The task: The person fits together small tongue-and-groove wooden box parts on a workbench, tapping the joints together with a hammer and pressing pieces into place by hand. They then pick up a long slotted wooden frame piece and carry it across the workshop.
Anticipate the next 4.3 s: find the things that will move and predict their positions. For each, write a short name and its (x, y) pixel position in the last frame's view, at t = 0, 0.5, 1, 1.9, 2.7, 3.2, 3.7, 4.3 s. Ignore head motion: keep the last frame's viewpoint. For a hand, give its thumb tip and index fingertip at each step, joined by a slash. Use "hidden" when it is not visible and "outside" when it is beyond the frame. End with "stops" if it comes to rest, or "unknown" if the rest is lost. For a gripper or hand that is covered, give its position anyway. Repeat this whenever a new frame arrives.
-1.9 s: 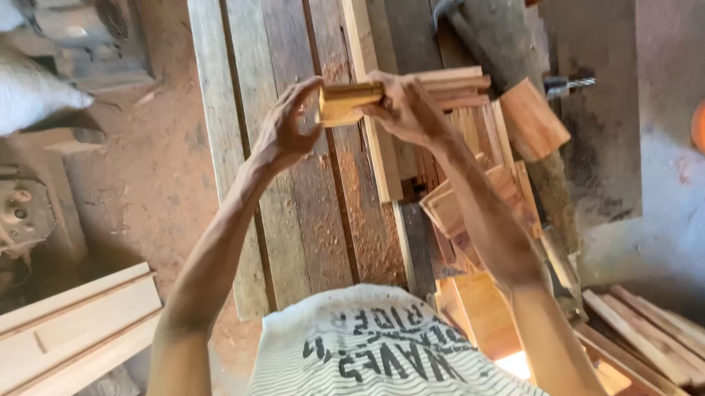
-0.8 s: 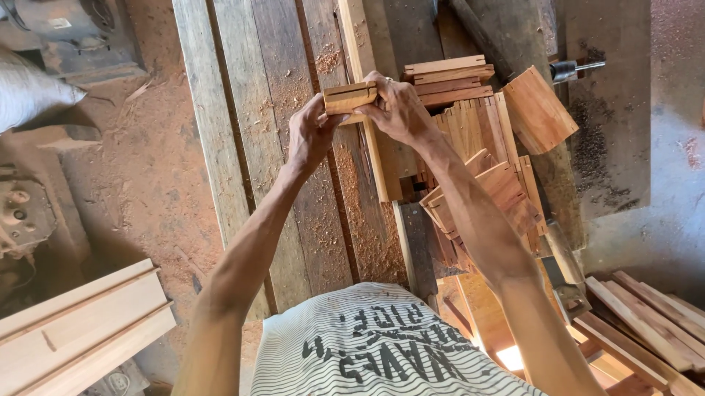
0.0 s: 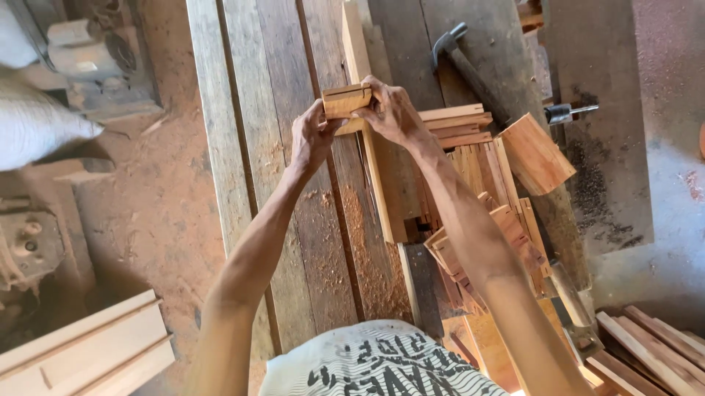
light yellowish slotted wooden board: (347, 102) (328, 107) (354, 148) (357, 149) (353, 133) (349, 107) (341, 133) (357, 150)
left hand: (345, 116)/(337, 101) (354, 130)/(310, 105) (349, 163)/(346, 143) (354, 161)/(346, 142) (351, 145)/(344, 130) (348, 121)/(339, 99) (328, 128)/(292, 88) (351, 165)/(347, 146)
right hand: (352, 109)/(362, 91) (333, 139)/(345, 127) (362, 151)/(370, 143) (361, 151)/(373, 134) (358, 133)/(371, 119) (353, 111)/(367, 91) (369, 156)/(350, 145) (363, 153)/(373, 143)

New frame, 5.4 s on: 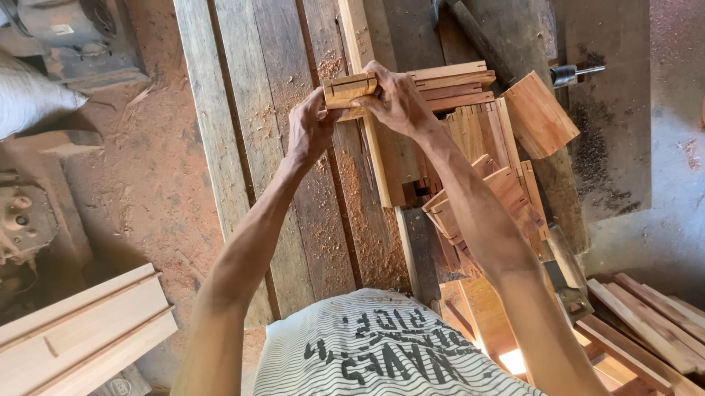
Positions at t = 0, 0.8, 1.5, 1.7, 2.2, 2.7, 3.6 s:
light yellowish slotted wooden board: (350, 91) (330, 132) outside outside (486, 391) outside (391, 362)
left hand: (343, 100)/(336, 85) (328, 138)/(326, 127) (373, 265)/(378, 268) (394, 311)/(394, 313) outside/(406, 388) (368, 364)/(358, 365) (352, 341)/(355, 325)
right hand: (357, 95)/(366, 77) (410, 180)/(398, 113) outside outside outside outside (393, 372)/(381, 381)

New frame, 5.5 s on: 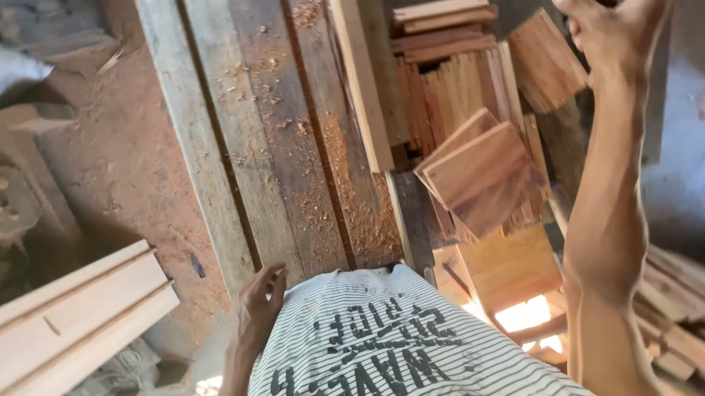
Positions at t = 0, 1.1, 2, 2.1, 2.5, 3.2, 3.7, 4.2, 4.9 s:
reddish slotted wooden board: (476, 167) (397, 226) (356, 135) (355, 133) (354, 126) (336, 147) (320, 176) (316, 158) (353, 171)
claw hammer with dark handle: hidden (574, 176) (566, 161) (565, 160) (562, 155) stops
left hand: (285, 277)/(283, 266) (399, 256)/(374, 183) (360, 148)/(347, 129) (360, 148)/(348, 129) (361, 148)/(348, 125) (328, 166)/(314, 147) (300, 192)/(308, 173) (318, 169)/(295, 154) (363, 216)/(347, 182)

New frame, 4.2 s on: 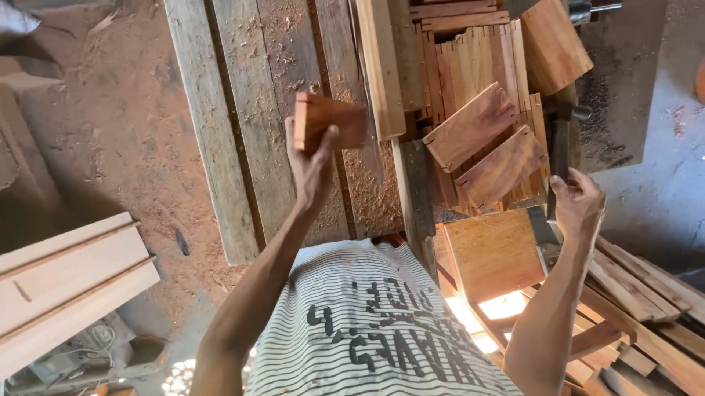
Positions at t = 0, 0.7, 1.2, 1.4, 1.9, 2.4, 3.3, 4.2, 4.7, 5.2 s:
reddish slotted wooden board: (328, 122) (365, 137) (369, 126) (368, 117) (371, 110) (351, 124) (357, 104) (367, 85) (361, 90) (313, 167)
claw hammer with dark handle: (560, 148) (557, 145) (559, 147) (558, 139) (561, 138) (554, 133) (555, 132) (560, 142) (556, 143) (568, 136)
left hand: (331, 132)/(307, 117) (371, 183)/(360, 145) (378, 147)/(357, 115) (373, 134)/(358, 106) (361, 116)/(359, 96) (337, 131)/(331, 121) (361, 116)/(347, 103) (372, 94)/(359, 76) (366, 114)/(348, 83) (302, 192)/(287, 171)
right hand: (553, 180)/(568, 169) (553, 179)/(565, 174) (552, 173)/(561, 175) (550, 169)/(559, 174) (555, 169)/(557, 175) (550, 161)/(552, 165) (548, 162)/(549, 164) (554, 167)/(555, 168) (540, 169)/(552, 168) (552, 175)/(555, 175)

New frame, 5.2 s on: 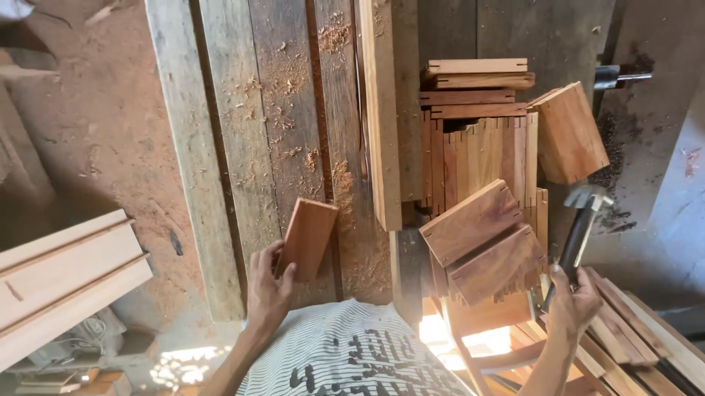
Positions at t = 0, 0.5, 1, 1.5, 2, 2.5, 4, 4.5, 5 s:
reddish slotted wooden board: (307, 239) (322, 243) stops
claw hammer with dark handle: (578, 231) outside outside outside outside outside (650, 337) (476, 365) (448, 349)
left hand: (294, 265)/(280, 240) outside outside outside outside outside (411, 166)/(441, 125) (410, 294)/(442, 295) (411, 289)/(440, 296)
right hand: (555, 269)/(559, 268) (643, 119)/(630, 102) outside outside outside outside (656, 337)/(655, 317) (471, 361)/(468, 361) (444, 343)/(447, 315)

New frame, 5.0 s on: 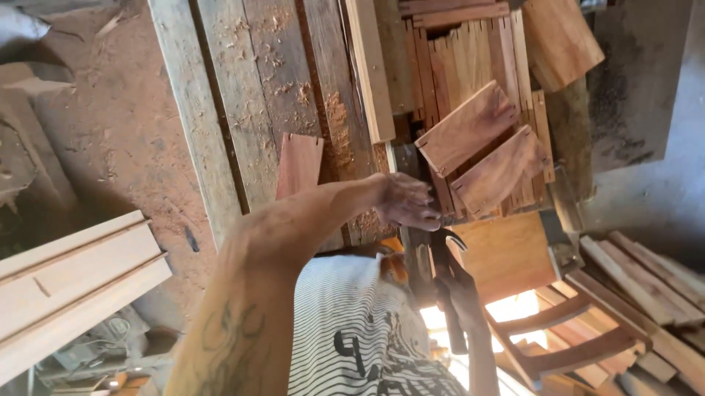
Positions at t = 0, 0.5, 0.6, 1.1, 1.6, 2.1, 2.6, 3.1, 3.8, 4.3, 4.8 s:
claw hammer with dark handle: (445, 275) (452, 276) (458, 274) (452, 275) (484, 303) (465, 294) (451, 272) (453, 268) (450, 291) (513, 236) (501, 144)
left hand: (399, 216)/(430, 219) (389, 223)/(425, 224) (389, 221)/(430, 227) (391, 217)/(430, 226) (395, 226)/(419, 221) (387, 225)/(423, 221) (400, 217)/(436, 206) (393, 222)/(429, 220) (400, 242)/(444, 233) (403, 230)/(438, 219) (321, 189)/(281, 139)
right hand: (439, 268)/(441, 244) (443, 270)/(447, 246) (451, 271)/(454, 248) (442, 273)/(448, 250) (471, 310)/(481, 299) (452, 303)/(469, 292) (473, 249)/(469, 252) (461, 246)/(458, 253) (443, 305)/(437, 291) (491, 244)/(503, 231) (489, 164)/(512, 146)

